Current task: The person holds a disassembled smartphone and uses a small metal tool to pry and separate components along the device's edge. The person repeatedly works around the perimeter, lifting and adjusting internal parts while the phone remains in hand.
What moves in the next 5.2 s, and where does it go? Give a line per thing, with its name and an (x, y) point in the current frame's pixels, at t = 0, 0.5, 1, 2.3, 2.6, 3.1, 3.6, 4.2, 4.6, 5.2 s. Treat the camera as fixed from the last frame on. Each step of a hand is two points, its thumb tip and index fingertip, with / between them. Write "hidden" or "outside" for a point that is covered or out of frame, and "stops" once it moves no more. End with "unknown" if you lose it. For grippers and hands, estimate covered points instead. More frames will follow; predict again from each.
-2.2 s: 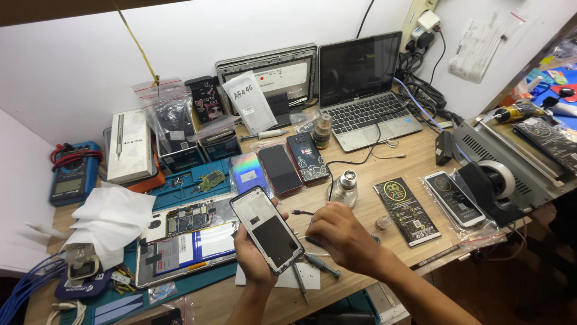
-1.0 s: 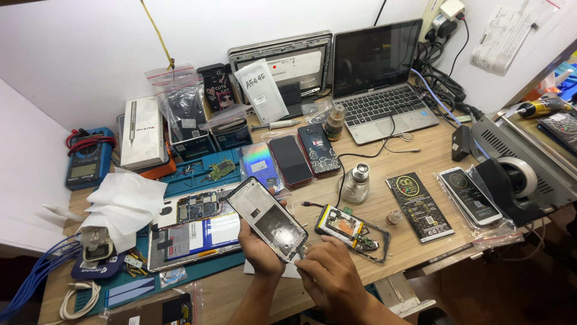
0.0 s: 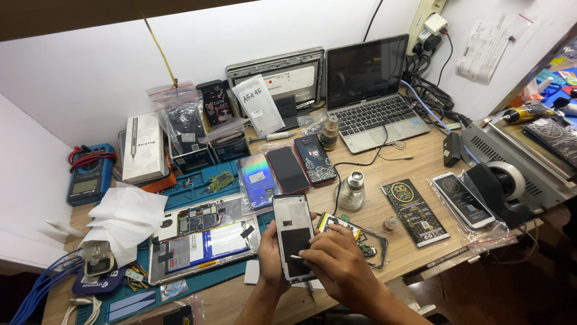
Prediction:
smartphone frame with silver and black interior: (294, 237) (308, 246) (306, 246) (304, 245) (308, 250) (307, 248) (306, 249) (308, 248) stops
left hand: (276, 223)/(315, 220) (294, 231)/(304, 241) (292, 226)/(307, 235) (293, 224)/(302, 237) (301, 233)/(313, 231) (302, 231)/(316, 231) (299, 228)/(309, 238) (301, 226)/(309, 237) (301, 229)/(311, 237) (304, 232)/(321, 230)
right hand: (308, 264)/(304, 261) (309, 216)/(306, 213) (305, 239)/(301, 236) (302, 256)/(297, 258) (306, 239)/(299, 244) (305, 239)/(301, 243) (300, 254)/(296, 259) (308, 269)/(299, 281) (302, 254)/(302, 254) (319, 214)/(319, 215)

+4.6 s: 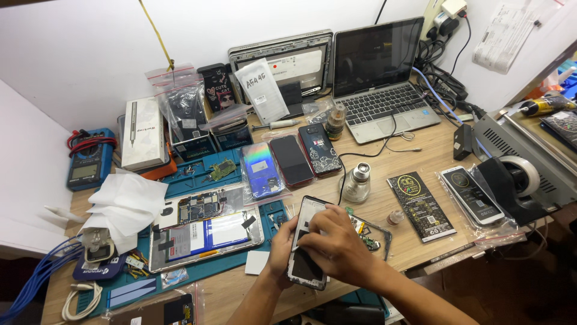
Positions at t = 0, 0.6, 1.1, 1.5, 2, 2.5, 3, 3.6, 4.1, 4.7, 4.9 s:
smartphone frame with silver and black interior: (310, 242) (314, 242) (310, 241) (310, 239) (312, 239) (312, 239) (309, 236) (302, 231) stops
left hand: (303, 222)/(314, 231) (306, 225)/(324, 223) (299, 219)/(327, 228) (296, 219)/(325, 222) (298, 221)/(314, 211) (297, 223)/(317, 213) (293, 221)/(313, 210) (283, 217)/(308, 211) (279, 221)/(280, 197) (275, 218)/(309, 207) (277, 218)/(311, 208)
right hand: (304, 248)/(303, 249) (322, 207)/(323, 207) (328, 208)/(328, 208) (337, 216)/(341, 221) (332, 230)/(336, 233) (335, 217)/(339, 222) (324, 230)/(327, 225) (323, 246)/(327, 246) (331, 269)/(336, 277) (319, 276)/(317, 276) (313, 278)/(313, 279)

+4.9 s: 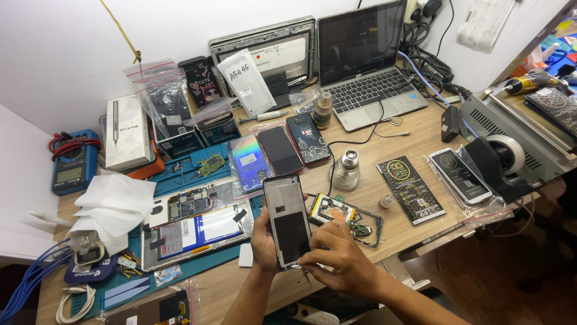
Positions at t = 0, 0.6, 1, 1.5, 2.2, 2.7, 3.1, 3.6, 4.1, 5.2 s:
smartphone frame with silver and black interior: (288, 221) (277, 217) (249, 208) (248, 208) (246, 207) (246, 208) (249, 209) (252, 210) (266, 215) (261, 218)
silver metal precision knife: (306, 275) (306, 275) (306, 275) (306, 275) (306, 275) (295, 227) (322, 244) (367, 216) (380, 252) (335, 219)
thin white cotton swab: (297, 265) (302, 253) (333, 252) (309, 308) hidden hidden hidden hidden hidden hidden
left hand: (265, 210)/(299, 198) (253, 206)/(288, 194) (224, 208)/(248, 182) (223, 207)/(247, 181) (221, 205)/(247, 182) (221, 204)/(246, 182) (225, 204)/(252, 182) (225, 206)/(255, 183) (237, 207)/(273, 191) (233, 217)/(264, 196)
right hand: (304, 267)/(303, 268) (312, 255)/(309, 258) (347, 261)/(340, 258) (321, 315)/(317, 311) (310, 291)/(307, 284) (302, 257)/(292, 233) (334, 246)/(314, 239) (351, 235)/(345, 237) (317, 246)/(316, 234) (312, 244)/(315, 242)

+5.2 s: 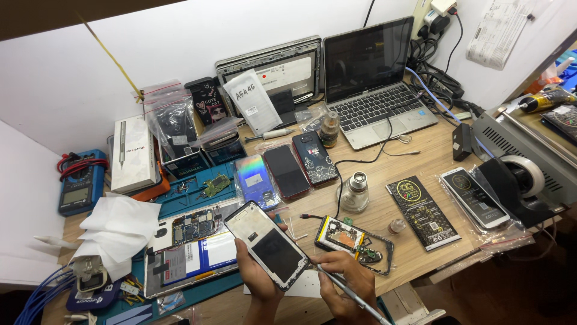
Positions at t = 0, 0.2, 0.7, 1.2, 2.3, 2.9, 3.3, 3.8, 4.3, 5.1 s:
smartphone frame with silver and black interior: (267, 246) (267, 246) (272, 245) (274, 245) (282, 247) (290, 252) (286, 248) (289, 249) (295, 253) (302, 257)
silver metal precision knife: (350, 293) (349, 295) (347, 301) (346, 304) (334, 285) (333, 276) (343, 301) (328, 277) (326, 270) (329, 262)
left hand: (238, 245)/(271, 222) (239, 245)/(272, 223) (244, 240)/(277, 225) (247, 240)/(280, 224) (258, 239)/(290, 225) (270, 240)/(302, 225) (262, 238)/(296, 227) (267, 239)/(301, 224) (271, 241)/(307, 226) (275, 237)/(297, 227)
right hand: (321, 277)/(324, 275) (320, 275)/(324, 274) (317, 276)/(316, 273) (318, 278)/(319, 277) (307, 257)/(307, 258) (310, 252)/(308, 248) (318, 273)/(317, 271) (307, 249)/(304, 247) (307, 244)/(304, 241) (310, 233)/(307, 231)

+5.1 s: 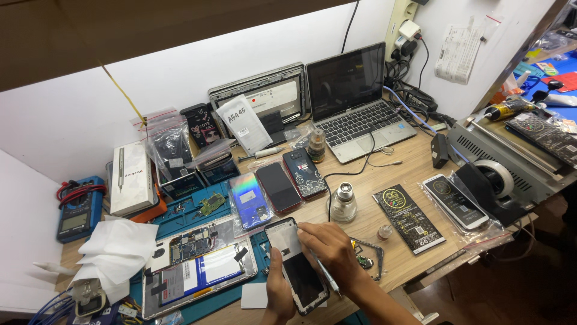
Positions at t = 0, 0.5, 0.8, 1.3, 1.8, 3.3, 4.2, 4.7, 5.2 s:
smartphone frame with silver and black interior: (297, 265) (296, 268) (295, 271) (294, 272) (295, 274) (308, 281) (311, 291) (314, 300) (315, 303)
silver metal precision knife: (322, 266) (342, 248) (355, 241) (363, 246) (365, 251) (364, 265) (374, 251) stops
left hand: (270, 248)/(291, 237) (272, 250)/(303, 240) (273, 250)/(316, 252) (275, 250)/(295, 226) (275, 247)/(300, 226) (296, 256)/(338, 273) (305, 263)/(346, 281) (314, 269)/(348, 302) (317, 271)/(353, 304)
right hand: (303, 241)/(300, 238) (310, 239)/(307, 235) (322, 241)/(316, 235) (327, 246)/(324, 239) (329, 247)/(329, 246) (329, 256)/(327, 251) (338, 262)/(333, 257) (344, 273)/(339, 269) (342, 275)/(337, 273)

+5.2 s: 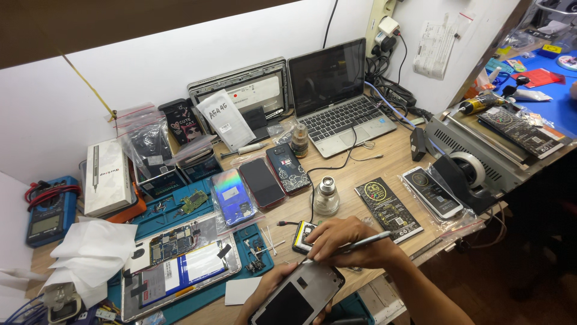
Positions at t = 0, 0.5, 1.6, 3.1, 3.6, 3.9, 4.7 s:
smartphone frame with silver and black interior: (299, 296) (298, 297) (247, 255) (251, 258) (257, 260) (259, 259) (276, 264)
silver metal precision knife: (352, 246) (352, 244) (318, 267) (322, 288) (321, 293) (312, 287) (306, 273)
left hand: (300, 265)/(336, 295) (297, 272)/(336, 296) (198, 261)/(237, 226) (209, 255)/(248, 228) (217, 252)/(255, 230) (221, 251)/(259, 230) (239, 250)/(277, 233)
right hand: (324, 268)/(318, 266) (324, 269)/(320, 266) (285, 262)/(285, 253) (295, 274)/(295, 267) (294, 273)/(294, 270) (286, 266)/(289, 265) (283, 249)/(285, 249)

